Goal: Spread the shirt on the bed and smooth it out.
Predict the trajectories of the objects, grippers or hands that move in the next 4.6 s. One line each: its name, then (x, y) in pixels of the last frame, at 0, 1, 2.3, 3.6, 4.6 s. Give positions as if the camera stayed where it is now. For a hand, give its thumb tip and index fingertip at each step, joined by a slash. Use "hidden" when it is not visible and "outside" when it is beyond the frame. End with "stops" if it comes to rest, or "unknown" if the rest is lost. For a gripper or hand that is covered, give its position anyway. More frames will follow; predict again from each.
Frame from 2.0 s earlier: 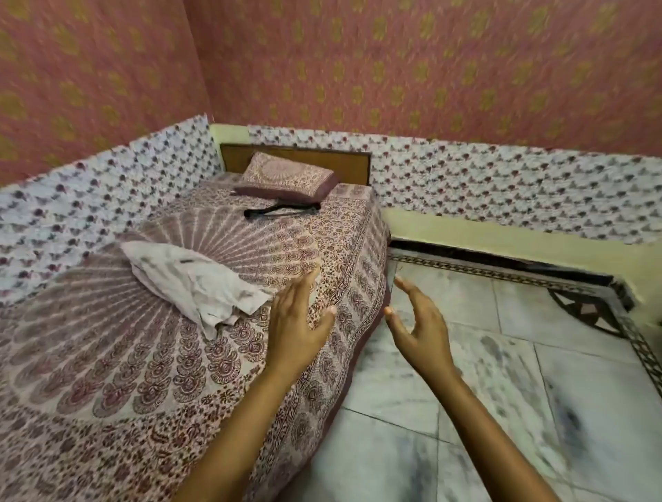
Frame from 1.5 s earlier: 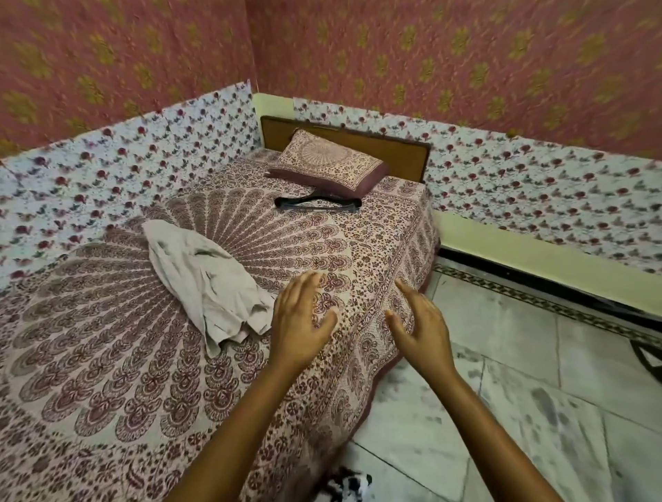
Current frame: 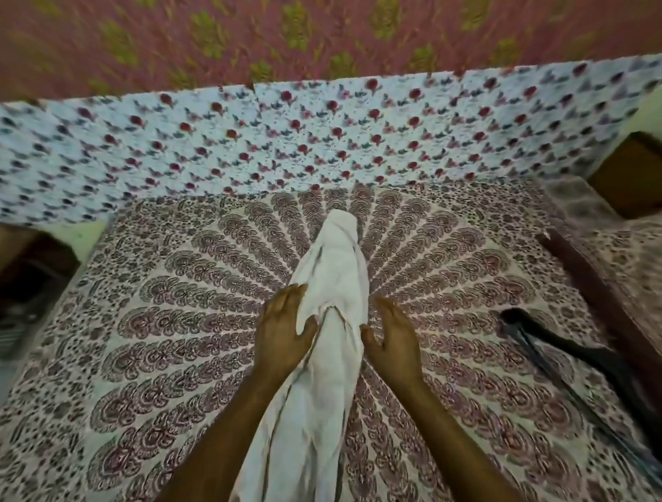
white button-up shirt: (323, 362) (330, 323) (350, 264) (350, 402) (349, 401)
left hand: (313, 314)/(303, 290) (310, 260)/(310, 253) (299, 138)/(308, 139) (175, 33)/(183, 110) (320, 329)/(318, 327)
right hand: (364, 324)/(370, 298) (341, 257)/(341, 253) (448, 169)/(439, 162) (579, 88)/(556, 156) (365, 339)/(376, 326)

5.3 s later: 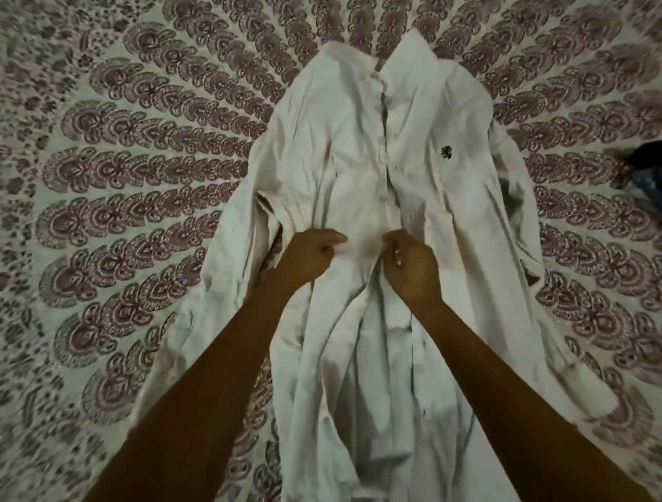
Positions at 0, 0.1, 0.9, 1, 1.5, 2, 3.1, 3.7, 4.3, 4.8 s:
white button-up shirt: (381, 274) (383, 273) (385, 288) (382, 290) (363, 260) (312, 247) (272, 254) (359, 284) (369, 271) (358, 249)
left hand: (324, 252)/(339, 242) (302, 285)/(312, 281) (219, 311)/(230, 309) (205, 285)/(206, 277) (142, 260)/(147, 267) (86, 241)/(92, 254) (15, 342)/(25, 330) (149, 287)/(152, 272) (163, 234)/(168, 238) (155, 171)/(163, 176)
right hand: (387, 250)/(385, 242) (354, 285)/(371, 288) (401, 307)/(402, 289) (365, 282)/(363, 267) (263, 133)/(257, 112) (239, 86)/(251, 88) (43, 353)/(39, 360) (246, 285)/(262, 271) (234, 296)/(237, 300) (244, 186)/(235, 166)

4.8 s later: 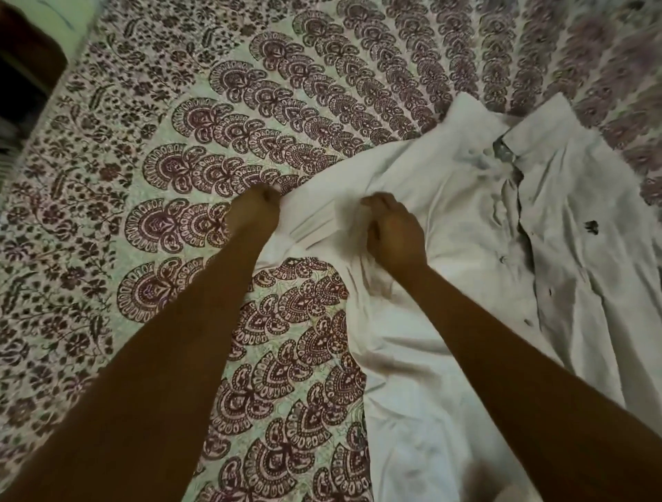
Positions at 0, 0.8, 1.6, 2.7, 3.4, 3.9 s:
white button-up shirt: (507, 321) (492, 322) (491, 301) (496, 346) (507, 354) (513, 373)
left hand: (274, 188)/(274, 193) (346, 146)/(359, 148) (381, 106)/(367, 104) (389, 271)/(366, 259) (365, 398)/(339, 395) outside
right hand: (376, 223)/(365, 199) (435, 138)/(433, 128) (483, 89)/(503, 87) (498, 280)/(501, 276) (538, 435)/(536, 443) outside

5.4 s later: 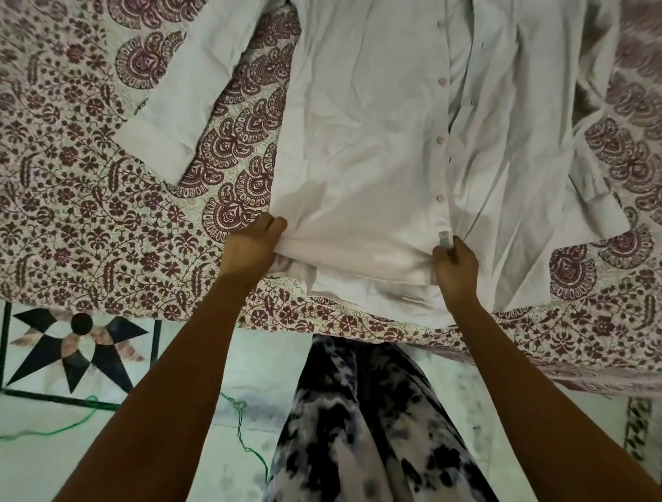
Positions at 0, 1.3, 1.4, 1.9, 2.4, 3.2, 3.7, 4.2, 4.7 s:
white button-up shirt: (424, 119) (426, 114) (426, 114) (439, 100) (448, 74) (445, 71) (448, 73) (434, 112) (436, 105)
left hand: (279, 262)/(277, 232) (346, 128)/(349, 130) (369, 101)/(372, 106) outside outside outside outside (473, 50)/(455, 59) (466, 45)/(456, 52)
right hand: (440, 248)/(438, 254) (468, 154)/(469, 154) (491, 124)/(492, 123) (624, 9)/(633, 14) outside outside outside (541, 93)/(543, 99) (556, 105)/(546, 113)

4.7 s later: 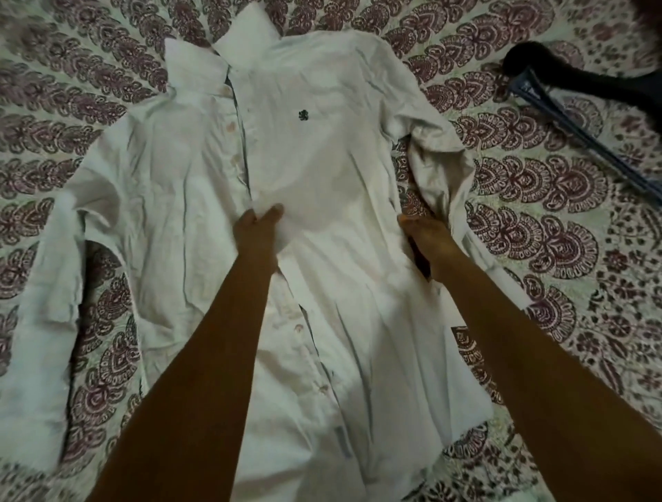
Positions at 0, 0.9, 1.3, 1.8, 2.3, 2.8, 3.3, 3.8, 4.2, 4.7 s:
white button-up shirt: (290, 259) (279, 268) (278, 283) (275, 276) (276, 276) (278, 277) (299, 279) (292, 265) (294, 257) (313, 264)
left hand: (283, 205)/(280, 211) (292, 337)/(294, 338) (358, 435)/(357, 423) (321, 445)/(318, 458) (337, 464)/(316, 457) (306, 411)/(289, 402) (438, 246)/(430, 247) (467, 203)/(429, 205) (470, 206)/(444, 185) (586, 300)/(561, 313)
right hand: (399, 214)/(395, 222) (441, 285)/(441, 289) (433, 397)/(426, 396) (466, 422)/(464, 415) (486, 383)/(484, 390) (497, 368)/(521, 358) (591, 310)/(622, 276) (572, 278)/(620, 256) (631, 263)/(633, 282) (623, 294)/(620, 298)

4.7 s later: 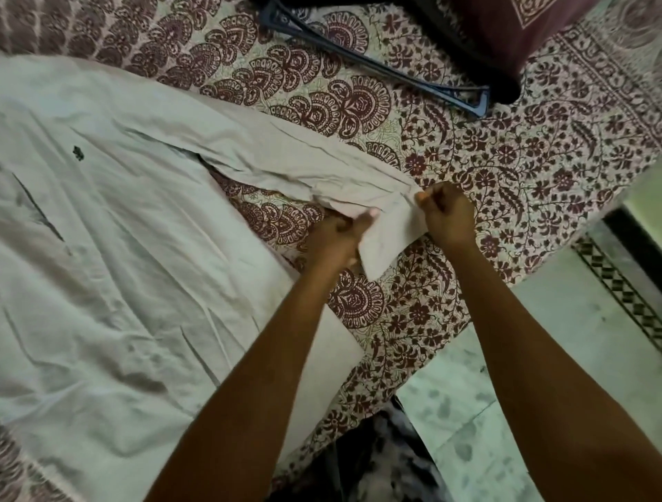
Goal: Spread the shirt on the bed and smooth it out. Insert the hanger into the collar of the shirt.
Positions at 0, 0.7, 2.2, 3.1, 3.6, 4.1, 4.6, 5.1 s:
white button-up shirt: (124, 279) (115, 268) (115, 268) (115, 268) (115, 268) (115, 268) (121, 247) (116, 246)
black plastic hanger: (403, 36) (403, 36) (403, 36) outside outside outside outside outside
left hand: (374, 215)/(366, 233) (301, 281)/(293, 271) (330, 12)/outside outside outside outside outside outside
right hand: (419, 193)/(420, 197) (360, 251)/(369, 225) (428, 51)/(440, 24) (408, 27)/(420, 2) (94, 87)/(93, 29) outside outside/(6, 114) outside

